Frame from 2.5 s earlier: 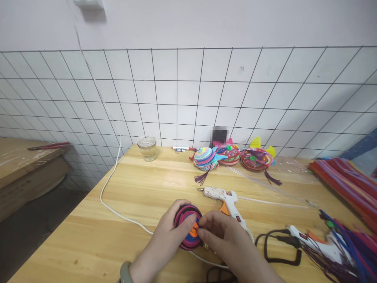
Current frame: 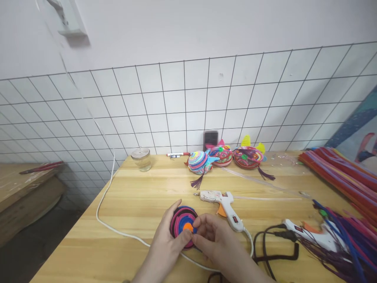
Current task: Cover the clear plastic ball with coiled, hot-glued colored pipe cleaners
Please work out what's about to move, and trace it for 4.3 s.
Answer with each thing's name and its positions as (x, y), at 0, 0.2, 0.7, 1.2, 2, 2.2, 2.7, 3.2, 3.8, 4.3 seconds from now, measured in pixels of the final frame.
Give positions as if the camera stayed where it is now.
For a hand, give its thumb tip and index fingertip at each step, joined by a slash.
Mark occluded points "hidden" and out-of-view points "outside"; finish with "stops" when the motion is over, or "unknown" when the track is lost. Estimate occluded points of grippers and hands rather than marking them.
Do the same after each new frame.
pink, blue and black pipe-cleaner ball with orange tip: (184, 226) (186, 228) (186, 229) (183, 228) (184, 232) (184, 235) (185, 236) (184, 238) (194, 229) (204, 206)
left hand: (190, 224)/(181, 202) (190, 221)/(182, 204) (172, 212)/(182, 204) (161, 206)/(182, 203) (164, 208)/(183, 205) (166, 209)/(184, 206) (171, 212)/(182, 205) (168, 209)/(182, 207) (154, 206)/(184, 203) (155, 200)/(160, 213)
right hand: (190, 237)/(192, 231) (190, 237)/(192, 231) (190, 238)/(191, 231) (188, 236)/(190, 230) (190, 236)/(194, 235) (190, 236)/(196, 237) (187, 231)/(197, 239) (190, 222)/(199, 237) (191, 242)/(195, 208) (196, 212)/(201, 192)

